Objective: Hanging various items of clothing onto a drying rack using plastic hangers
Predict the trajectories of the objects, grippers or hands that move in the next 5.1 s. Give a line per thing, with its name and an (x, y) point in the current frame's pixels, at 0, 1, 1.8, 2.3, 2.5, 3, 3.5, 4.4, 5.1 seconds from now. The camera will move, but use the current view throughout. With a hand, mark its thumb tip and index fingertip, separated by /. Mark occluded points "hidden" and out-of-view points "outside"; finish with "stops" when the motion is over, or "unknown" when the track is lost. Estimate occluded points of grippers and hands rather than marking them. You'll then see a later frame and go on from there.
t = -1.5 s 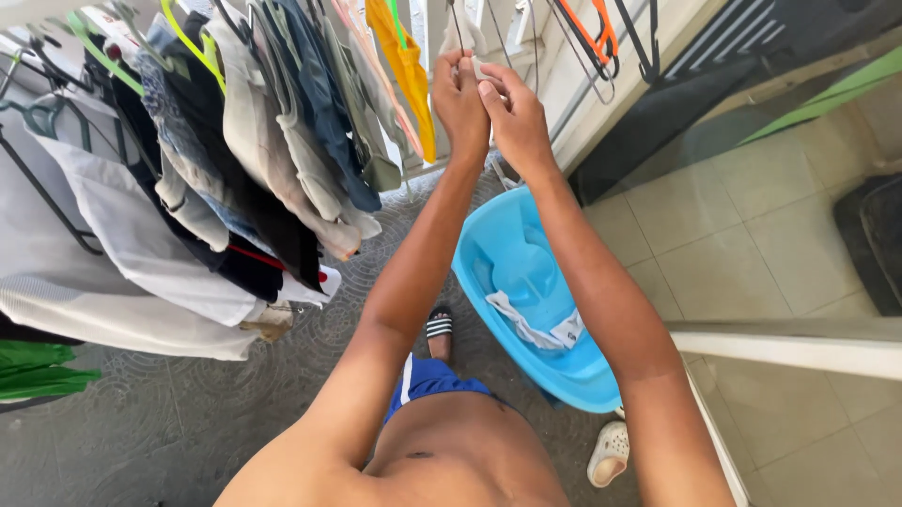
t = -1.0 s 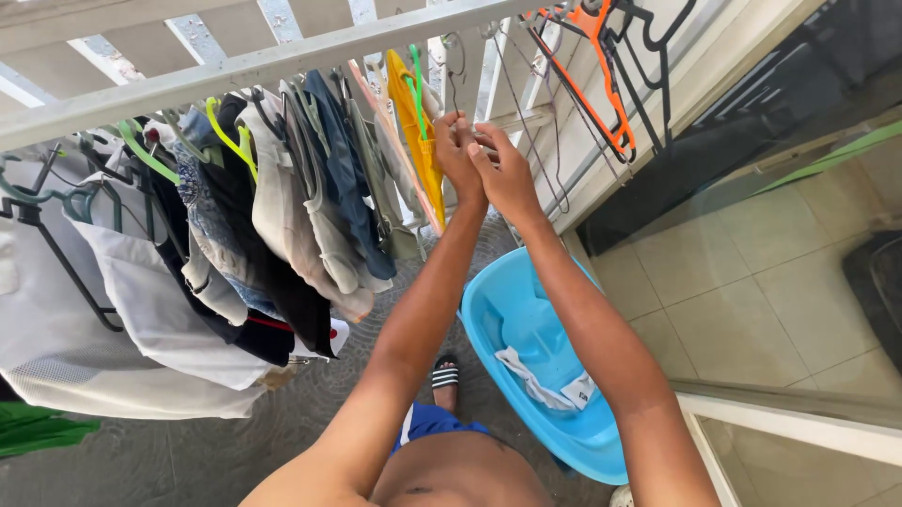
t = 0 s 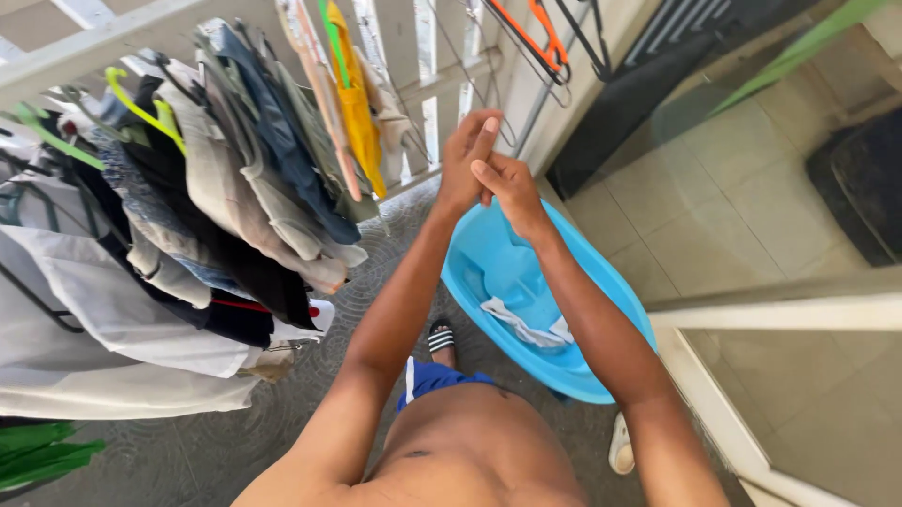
white sock: (513, 321) (513, 321) (556, 318) (534, 326) (547, 315) (599, 287) (608, 290) (628, 284) (688, 297)
white sock: (560, 331) (560, 331) (560, 331) (596, 309) (594, 300) (627, 279) (626, 256) (648, 255) (668, 245)
left hand: (484, 123)/(504, 120) (628, 294)/(628, 310) (543, 304)/(539, 298) (512, 313)/(509, 307) (529, 290)/(533, 295) (601, 253)/(605, 274) (601, 254)/(597, 256) (644, 247)/(656, 235) (590, 200)/(583, 213)
right hand: (473, 164)/(474, 190) (633, 319)/(611, 325) (579, 332)/(589, 329) (566, 324)/(575, 319) (582, 323)/(578, 325) (627, 281)/(615, 284) (607, 300)/(619, 294) (627, 238)/(624, 239) (743, 237)/(743, 228)

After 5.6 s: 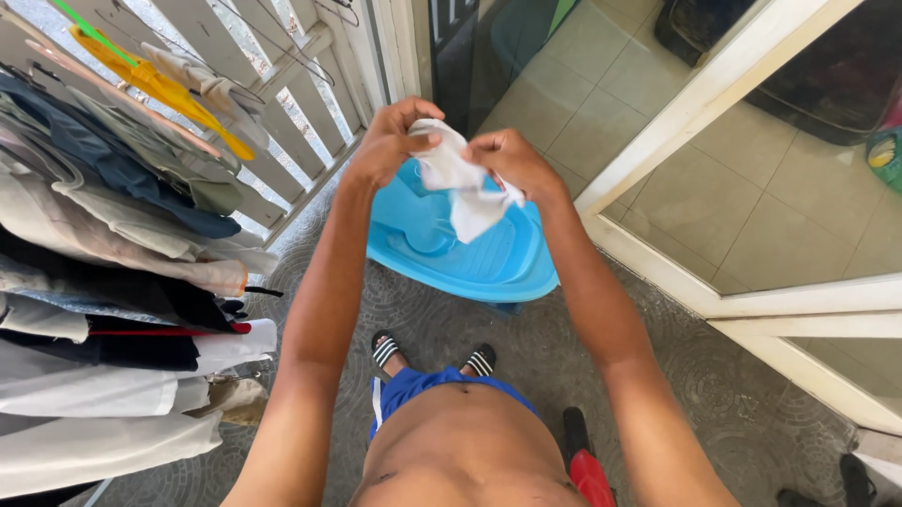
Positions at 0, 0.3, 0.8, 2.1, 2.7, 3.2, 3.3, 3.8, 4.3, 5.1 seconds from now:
orange plastic hanger: outside outside outside outside outside outside outside outside outside (600, 161)
white sock: (479, 211) (497, 237) (467, 225) (491, 207) (378, 125) (317, 29) (313, 26) (363, 71) (453, 136) (564, 213)
white sock: (445, 158) (441, 152) (453, 152) (451, 134) (340, 63) outside outside (357, 26) (483, 58) (559, 147)
left hand: (444, 136)/(439, 114) (435, 121)/(433, 121) (435, 123)/(425, 129) (335, 119)/(347, 123) (269, 10)/(285, 27) outside outside outside (430, 45)/(445, 31) (557, 138)/(552, 147)
right hand: (460, 158)/(464, 163) (450, 163)/(446, 146) (469, 135)/(471, 158) (477, 148)/(484, 111) (344, 55)/(349, 72) outside outside (364, 2)/(363, 14) (482, 39)/(479, 46) (608, 123)/(581, 118)

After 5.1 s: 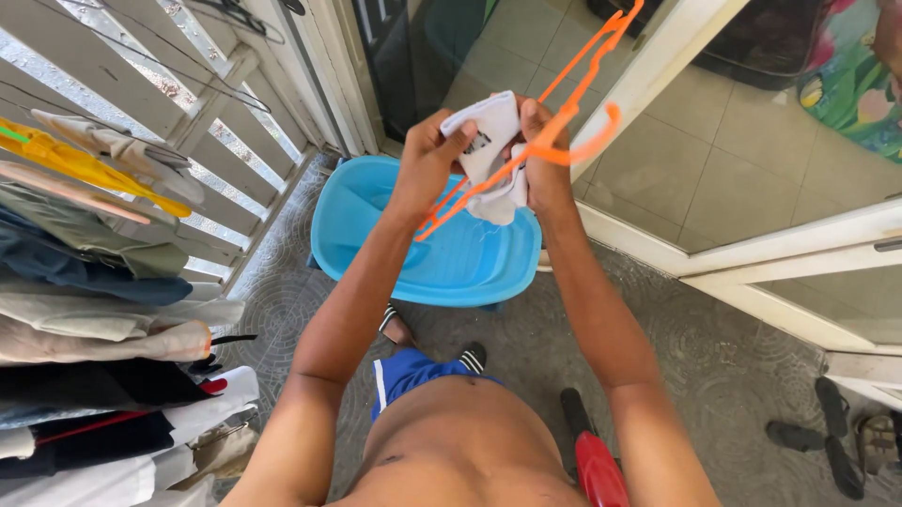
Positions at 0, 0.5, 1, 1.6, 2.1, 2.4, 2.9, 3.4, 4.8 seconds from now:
orange plastic hanger: (533, 141) (535, 191) (520, 90) (511, 79) (494, 70) (482, 75) (484, 68) (491, 100) (475, 104)
white sock: (499, 200) (498, 201) (496, 203) (470, 205) (449, 201) (446, 187) (464, 179) (528, 163) (528, 137)
white sock: (483, 134) (453, 125) (468, 148) (481, 143) hidden hidden hidden (465, 180) (445, 186)
left hand: (476, 125)/(474, 135) (437, 65)/(425, 69) (454, 135)/(442, 147) (463, 177)/(469, 142) (463, 137)/(444, 141) (464, 154)/(455, 135) (447, 130)/(440, 135) (414, 144)/(451, 141) (412, 145)/(438, 145)
right hand: (524, 102)/(499, 100) (477, 136)/(478, 142) (479, 111)/(493, 101) (532, 89)/(537, 90) (474, 153)/(475, 87) (479, 139)/(475, 129) (473, 166)/(482, 166) (551, 111)/(549, 122) (471, 169)/(478, 161)

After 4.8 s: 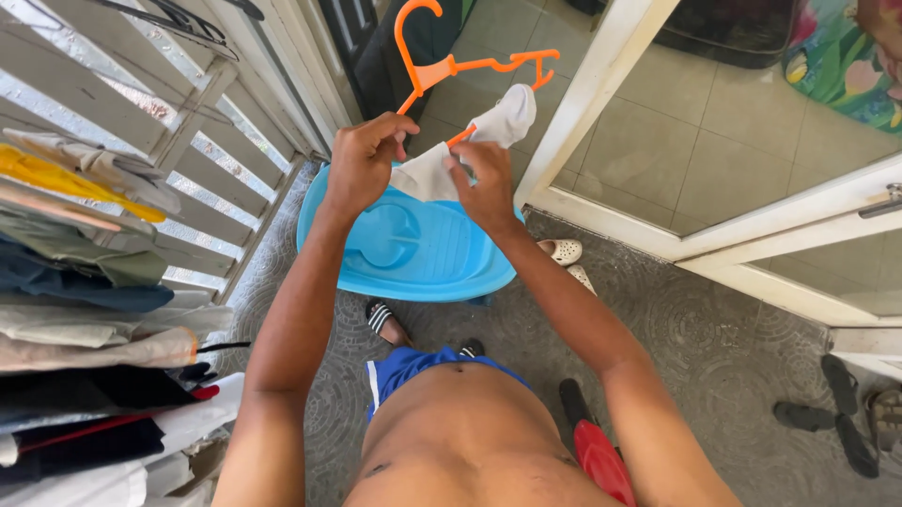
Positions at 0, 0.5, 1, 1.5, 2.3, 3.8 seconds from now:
orange plastic hanger: (448, 85) (346, 96) (185, 149) outside outside outside
white sock: (505, 118) (419, 127) (233, 186) outside outside outside
white sock: (427, 175) (383, 187) (275, 227) hidden hidden hidden
left hand: (391, 133)/(416, 132) (325, 159)/(323, 112) (224, 211)/(234, 202) (46, 143)/(69, 142) outside (209, 80)/(209, 39)
right hand: (452, 157)/(459, 149) (432, 115)/(436, 105) (279, 152)/(280, 130) (56, 110)/(79, 99) outside (318, 119)/(329, 78)

